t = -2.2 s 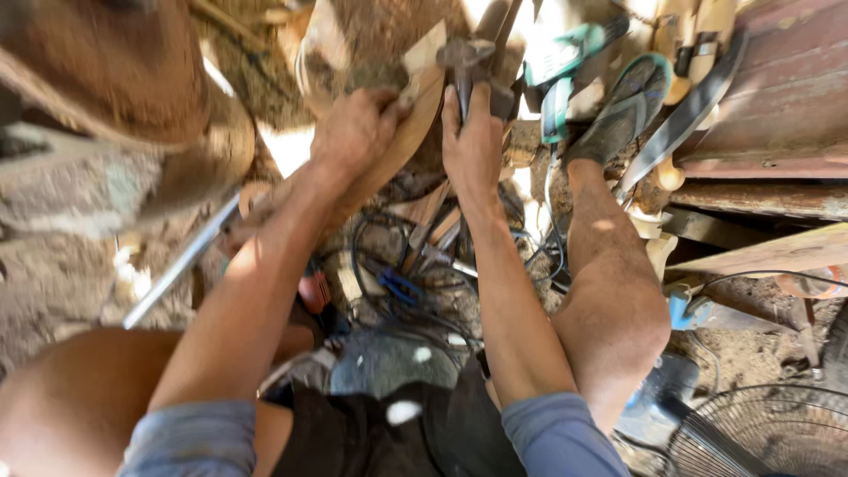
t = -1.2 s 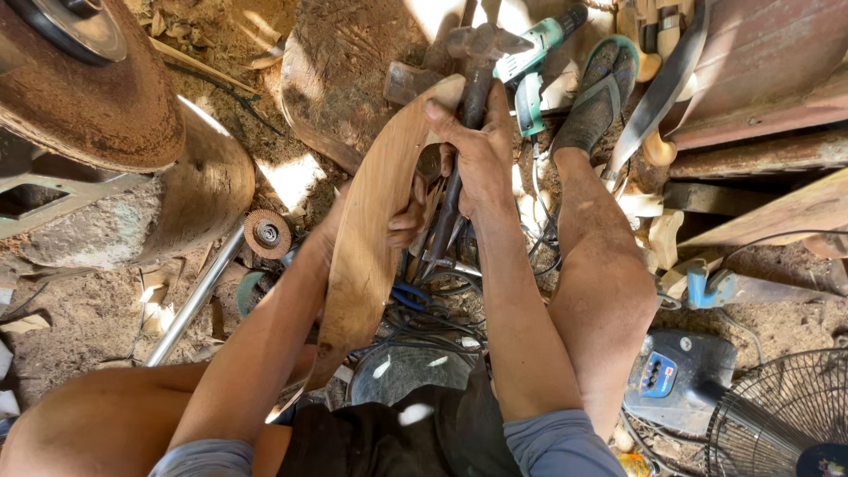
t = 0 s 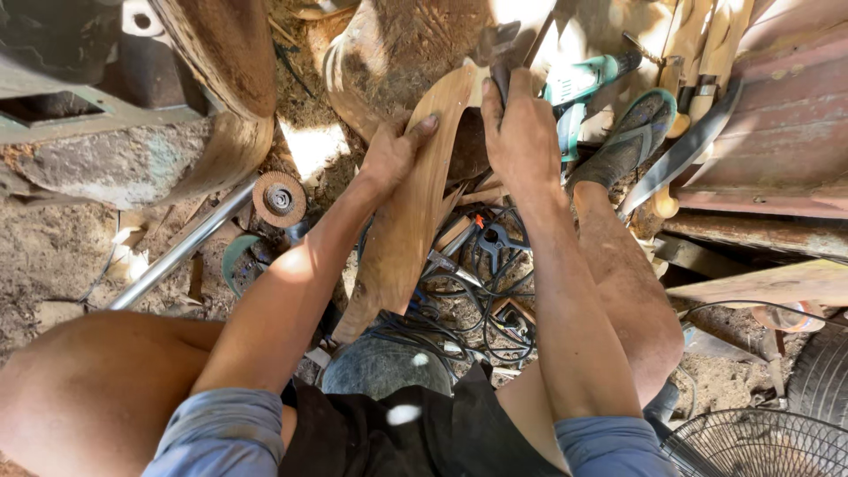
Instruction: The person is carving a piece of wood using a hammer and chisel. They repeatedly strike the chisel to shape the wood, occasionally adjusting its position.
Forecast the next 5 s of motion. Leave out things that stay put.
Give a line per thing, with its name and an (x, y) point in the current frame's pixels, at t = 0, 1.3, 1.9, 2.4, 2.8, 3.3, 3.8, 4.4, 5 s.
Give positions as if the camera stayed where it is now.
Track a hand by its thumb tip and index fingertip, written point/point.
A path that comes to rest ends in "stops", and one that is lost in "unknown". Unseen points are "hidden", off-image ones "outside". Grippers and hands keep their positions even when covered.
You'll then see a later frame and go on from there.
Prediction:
curved wooden sheath piece: (408, 205) (390, 180) (344, 158) (343, 156) (348, 151) (336, 154) (334, 155) (339, 150) (338, 158)
dark-handled metal hammer: (510, 119) (562, 120) (501, 144) (495, 139) (550, 118) (516, 104) (500, 129) (516, 118) (500, 126)
left hand: (436, 115)/(418, 114) (427, 139)/(404, 88) (399, 132)/(446, 94) (399, 130)/(451, 93) (407, 138)/(456, 101) (401, 137)/(455, 109) stops
right hand: (492, 86)/(506, 90) (555, 70)/(546, 84) (498, 96)/(499, 98) (483, 96)/(485, 106) (537, 92)/(532, 100) (500, 85)/(505, 91) (487, 97)/(491, 106) (504, 93)/(516, 87) (482, 99)/(491, 102)

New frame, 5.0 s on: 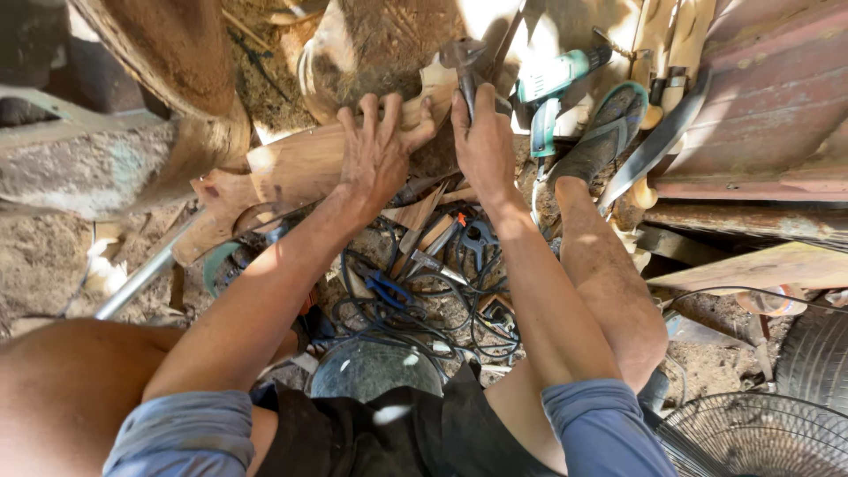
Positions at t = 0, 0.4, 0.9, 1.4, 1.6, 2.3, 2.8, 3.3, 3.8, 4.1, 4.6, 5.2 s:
curved wooden sheath piece: (318, 160) (321, 156) (339, 163) (377, 182) (376, 183) (377, 178) (393, 180) (399, 188) (390, 176) stops
dark-handled metal hammer: (477, 126) (486, 125) (499, 132) (496, 143) (494, 138) (491, 129) (538, 120) (537, 129) (527, 132) (492, 133) (478, 130) (474, 132)
left hand: (386, 143)/(436, 111) (396, 141)/(434, 125) (395, 125)/(426, 81) (413, 97)/(398, 103) (413, 94)/(394, 97) (408, 102)/(372, 93) (418, 123)/(427, 147) (420, 116)/(423, 128) (403, 91)/(408, 112) (414, 68)/(405, 87) (417, 68)/(405, 80) (424, 72)/(407, 61)
right hand: (459, 99)/(468, 103) (465, 101)/(473, 102) (485, 90)/(487, 91) (488, 100)/(488, 112) (485, 100)/(487, 108) (473, 100)/(479, 107) (542, 72)/(526, 84) (552, 77)/(532, 99) (528, 88)/(517, 106) (477, 103)/(479, 116) (463, 101)/(479, 99) (465, 102)/(475, 104)

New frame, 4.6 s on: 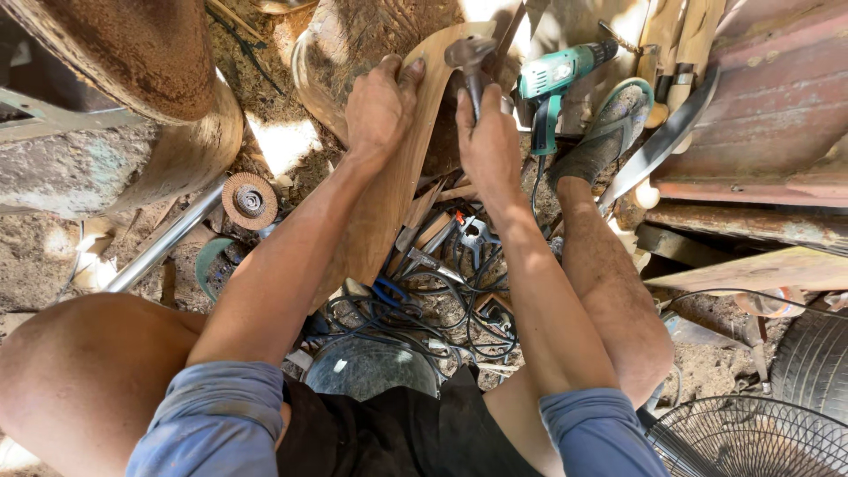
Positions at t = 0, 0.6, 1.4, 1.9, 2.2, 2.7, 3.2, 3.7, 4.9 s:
curved wooden sheath piece: (395, 170) (395, 170) (413, 165) (431, 184) (405, 156) (399, 157) (402, 155) (404, 161) (415, 135)
dark-handled metal hammer: (482, 126) (478, 128) (506, 134) (516, 138) (524, 128) (502, 111) (487, 106) (485, 111) (609, 154)
left hand: (419, 59)/(406, 71) (426, 64)/(409, 51) (429, 94)/(445, 118) (433, 99)/(467, 132) (425, 105)/(421, 115) (429, 91)/(421, 98) (426, 92)/(420, 99) (429, 96)/(424, 97) (492, 133)/(505, 127)
right hand: (467, 95)/(484, 93) (469, 97)/(480, 99) (502, 84)/(518, 79) (509, 87)/(518, 92) (504, 89)/(517, 92) (481, 86)/(492, 90) (468, 84)/(478, 87) (465, 87)/(479, 93) (658, 94)/(594, 92)

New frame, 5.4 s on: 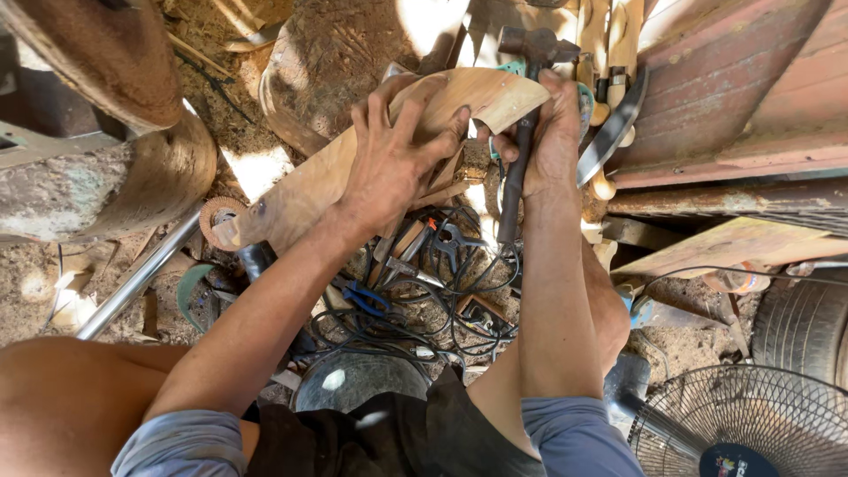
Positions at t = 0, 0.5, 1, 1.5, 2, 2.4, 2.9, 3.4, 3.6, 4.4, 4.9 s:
curved wooden sheath piece: (371, 152) (391, 170) (388, 155) (352, 108) (369, 119) (365, 105) (371, 83) (369, 78) (366, 78) (432, 106) (397, 105)
dark-handled metal hammer: (522, 139) (527, 155) (460, 220) (464, 187) (446, 163) (444, 155) (434, 129) (434, 114) (427, 122) (490, 141) (438, 162)
left hand: (432, 162)/(461, 143) (391, 103)/(387, 102) (359, 88)/(366, 82) (365, 98)/(335, 84) (378, 102)/(358, 86) (374, 78)/(344, 66) (375, 62)/(341, 32) (377, 54)/(347, 31) (375, 53)/(347, 27) (403, 97)/(418, 80) (400, 81)/(384, 58)
right hand: (557, 75)/(504, 84) (531, 84)/(514, 107) (432, 202)/(442, 195) (443, 167)/(449, 161) (432, 127)/(435, 135) (431, 107)/(429, 114) (419, 100)/(421, 112) (416, 87)/(439, 78) (410, 98)/(420, 105) (533, 103)/(456, 124) (414, 150)/(422, 137)

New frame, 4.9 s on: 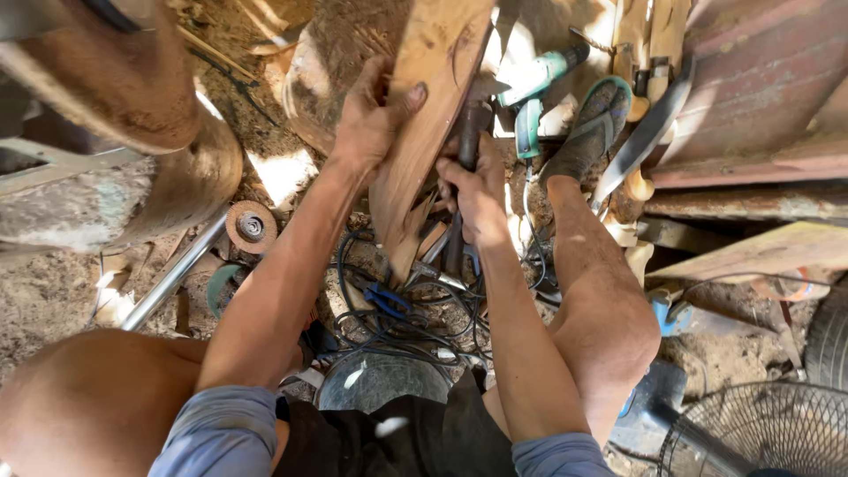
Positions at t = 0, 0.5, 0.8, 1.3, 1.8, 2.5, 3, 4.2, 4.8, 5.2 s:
curved wooden sheath piece: (424, 113) (394, 96) (394, 97) (397, 93) (395, 96) (399, 95) (401, 90) (399, 91) (397, 99) (495, 122)
dark-handled metal hammer: (465, 172) (463, 149) (468, 119) (461, 118) (457, 123) (473, 116) (463, 125) (456, 135) (458, 142) (512, 169)
left hand: (427, 89)/(412, 63) (387, 42)/(374, 28) (404, 54)/(360, 26) (403, 61)/(355, 37) (404, 59)/(365, 33) (410, 50)/(368, 21) (405, 56)/(367, 26) (402, 62)/(376, 27) (407, 55)/(374, 13) (438, 129)/(458, 107)
right hand: (440, 160)/(449, 145) (453, 115)/(449, 128) (453, 89)/(457, 100) (448, 96)/(452, 103) (439, 97)/(445, 116) (460, 94)/(466, 99) (451, 99)/(452, 108) (442, 112)/(446, 127) (443, 103)/(448, 116) (574, 126)/(478, 136)

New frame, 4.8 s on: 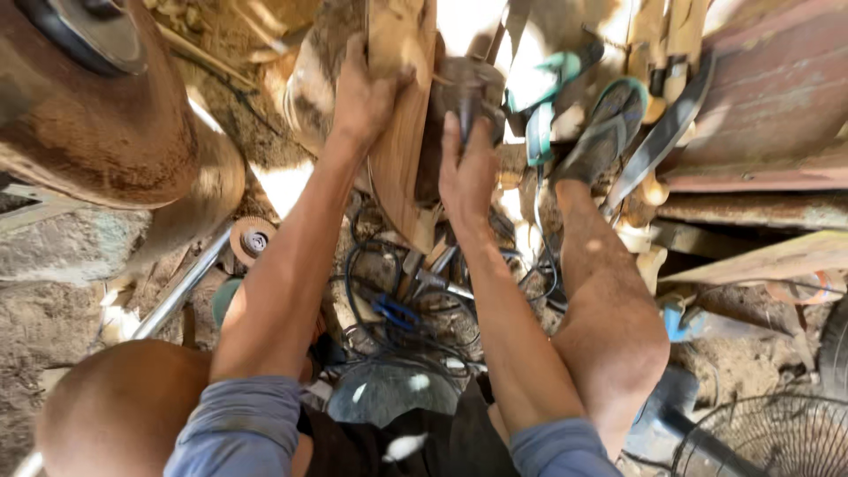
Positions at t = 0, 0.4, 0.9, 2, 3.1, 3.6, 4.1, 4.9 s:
curved wooden sheath piece: (403, 99) (507, 131) (420, 110) (411, 85) (404, 46) (409, 54) (406, 45) (410, 44)
dark-handled metal hammer: (466, 146) (523, 178) (493, 190) (468, 130) (481, 139) (480, 124) (466, 121) (471, 116)
left hand: (413, 54)/(379, 8) (447, 138)/(469, 116) (362, 69)/(360, 37) (421, 44)/(385, 21) (417, 32)/(383, 2) (416, 32)/(368, 1) (413, 33)/(386, 6) (415, 41)/(386, 30)
right hand: (452, 107)/(455, 118) (589, 134)/(488, 143) (477, 194)/(471, 154) (451, 103)/(457, 117) (473, 99)/(468, 120) (467, 89)/(469, 96) (449, 92)/(465, 102) (459, 101)/(463, 103)

